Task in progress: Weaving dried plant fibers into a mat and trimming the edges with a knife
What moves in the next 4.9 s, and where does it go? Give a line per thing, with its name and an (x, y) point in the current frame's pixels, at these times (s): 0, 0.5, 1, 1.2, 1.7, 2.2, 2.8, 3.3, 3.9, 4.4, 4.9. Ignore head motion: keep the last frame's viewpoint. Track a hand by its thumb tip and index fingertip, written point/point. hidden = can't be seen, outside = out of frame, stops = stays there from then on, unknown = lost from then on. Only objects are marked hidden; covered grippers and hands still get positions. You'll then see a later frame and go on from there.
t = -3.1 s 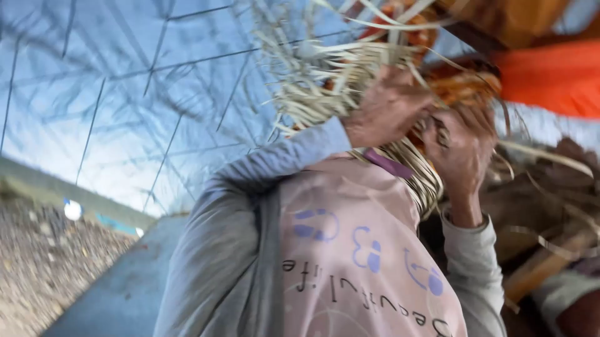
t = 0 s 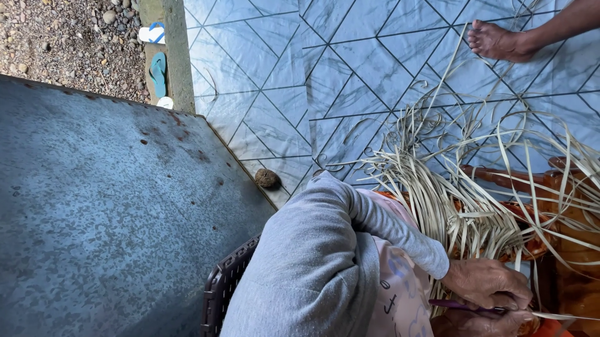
knife with purple handle: hidden hidden (504, 330) (457, 295) (411, 211) (406, 225) stops
partly woven fiber mat: (455, 220) (455, 220) (455, 220) (455, 220) (458, 203) (449, 209) (445, 204) (461, 202) (423, 203) (440, 213) (424, 216)
left hand: (510, 303)/(509, 308) (504, 301)/(523, 306) (508, 330)/(508, 328) (514, 265)/(538, 262) (541, 201)/(551, 197) (532, 197)/(567, 195) (535, 209)/(559, 186) (541, 215)/(563, 195) (545, 201)/(542, 201) (537, 206)/(562, 192) (537, 211)/(561, 196)

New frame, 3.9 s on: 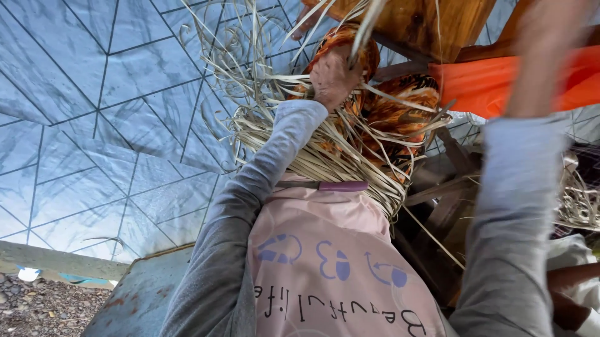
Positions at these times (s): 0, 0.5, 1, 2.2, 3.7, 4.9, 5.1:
knife with purple handle: (320, 185) (320, 185) (320, 185) (320, 190) (426, 127) (423, 75) (428, 59)
partly woven fiber mat: (328, 139) (330, 149) (338, 151) (328, 133) (326, 131) (331, 131) (332, 132)
left hand: (354, 61)/(352, 64) (356, 69)/(349, 47) (358, 76)/(350, 53) (318, 33)/(315, 24) (286, 100)/(283, 104) (308, 153)/(304, 155) (311, 154)/(306, 156)
right hand: (537, 6)/(538, 8) (387, 155)/(387, 162) (427, 206)/(427, 223) (336, 198)/(338, 186) (413, 137)/(420, 135) (420, 85)/(421, 79) (420, 62)/(427, 49)

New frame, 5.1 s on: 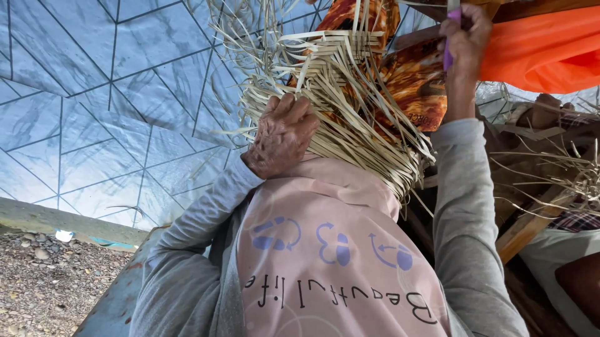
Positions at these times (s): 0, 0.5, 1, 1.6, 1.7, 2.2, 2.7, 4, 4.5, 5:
knife with purple handle: (454, 17) outside outside stops
partly woven fiber mat: (337, 98) (327, 95) (324, 94) (324, 92) (325, 90) (338, 111) stops
bunch of long dried fiber strips: hidden hidden hidden (370, 146) (385, 150) (343, 116) (318, 104) (379, 101) (343, 109) (458, 153)
left hand: (315, 124)/(309, 126) (326, 139)/(324, 140) (362, 140)/(361, 150) (402, 158)/(405, 152) (392, 150)/(395, 148) (315, 84)/(326, 96) (271, 61)/(286, 61) (227, 31)/(235, 36) (70, 17)/(90, 22) (390, 113)/(409, 126)
right hand: (445, 24)/(454, 9) outside (368, 168)/(366, 168) (388, 168)/(381, 186) (387, 174)/(380, 189) (403, 184)/(398, 200) (418, 186)/(418, 200) (518, 148)/(517, 144) (548, 174)/(551, 168) (496, 148)/(478, 136)

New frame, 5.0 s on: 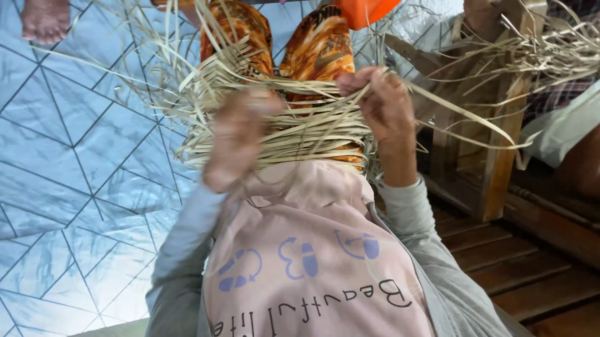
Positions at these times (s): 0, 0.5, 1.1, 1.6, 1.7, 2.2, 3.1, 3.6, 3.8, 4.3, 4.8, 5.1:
bunch of long dried fiber strips: (342, 99) (332, 90) (247, 119) (247, 72) (220, 75) (308, 135) (249, 106) (290, 93) (302, 95) (288, 99) (286, 99) (388, 54)
left hand: (252, 104)/(273, 105) (322, 94)/(336, 92) (52, 174)/(49, 173) (86, 155)/(90, 164) (126, 145)/(124, 155) (280, 159)/(291, 156) (23, 178)/(39, 181) (243, 93)/(254, 86) (281, 102)/(289, 102) (193, 141)/(195, 141) (189, 143)/(189, 145) (165, 124)/(170, 120)
right hand: (381, 73)/(361, 73) (360, 82)/(341, 76) (433, 52)/(430, 43) (424, 60)/(404, 53) (382, 79)/(371, 68) (335, 124)/(307, 123) (480, 16)/(481, 10) (335, 59)/(325, 53) (335, 63)/(325, 58) (416, 26)/(412, 18) (406, 31)/(405, 23) (392, 35)/(383, 35)

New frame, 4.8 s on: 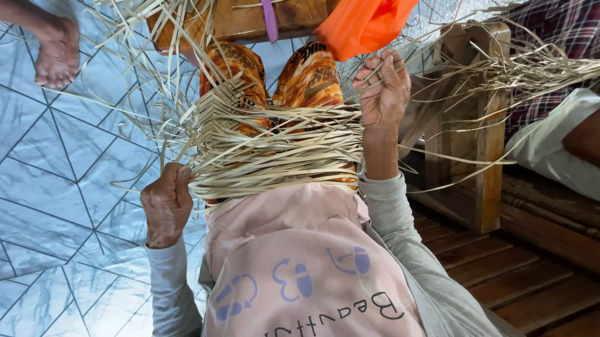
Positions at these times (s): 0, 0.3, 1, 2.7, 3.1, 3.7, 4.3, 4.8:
knife with purple handle: (268, 13) (268, 13) (268, 13) (268, 13) (268, 13) (263, 1) outside (351, 91)
bunch of long dried fiber strips: (279, 126) (373, 84) (239, 127) (286, 139) (311, 156) (168, 117) (116, 124) (158, 113)
left hand: (186, 170)/(186, 173) (163, 154)/(168, 150) (206, 109)/(233, 119) (99, 173)/(95, 166) (81, 182)/(80, 175) (135, 140)/(143, 138) (118, 163)/(132, 162) (160, 153)/(166, 151)
right hand: (390, 61)/(388, 54) (376, 67)/(368, 67) (239, 169)/(240, 172) unknown

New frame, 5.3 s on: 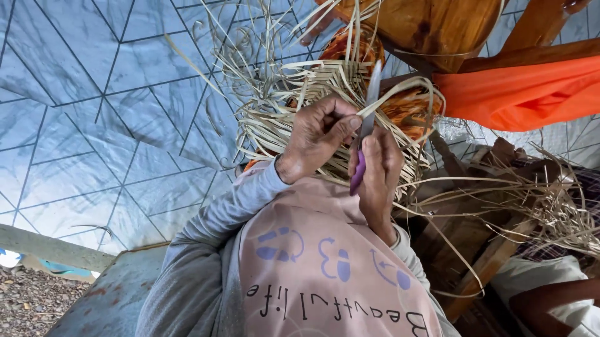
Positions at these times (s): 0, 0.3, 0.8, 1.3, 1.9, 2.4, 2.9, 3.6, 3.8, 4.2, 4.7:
knife with purple handle: (367, 129) (374, 123) (373, 138) (373, 163) (438, 29) outside outside outside outside outside hidden
partly woven fiber mat: (323, 103) (323, 103) (323, 103) (323, 103) (323, 103) (323, 103) (323, 103) (323, 103) (323, 103) (341, 118) (343, 118)
bunch of long dried fiber strips: (394, 91) (394, 111) (373, 120) (383, 122) (330, 64) (327, 68) (333, 82) (348, 86) (351, 77) (424, 84) (401, 65)
left hand: (356, 118)/(356, 120) (363, 126)/(365, 127) (354, 140)/(376, 132) (371, 120)/(383, 122) (317, 56)/(317, 55) (321, 48)/(324, 45) (317, 59)/(321, 57) (351, 88)/(358, 81) (348, 62)/(361, 59) (344, 49)/(346, 51) (342, 50)/(343, 51)
right hand: (372, 138)/(358, 144) (379, 126)/(364, 149) (378, 139)/(365, 161) (383, 161)/(370, 188) (438, 23)/(445, 24) (400, 40)/(399, 32) (340, 100)/(338, 113) (359, 84)/(346, 87) (371, 80)/(355, 85) (431, 71)/(420, 67) (399, 68)/(399, 60)

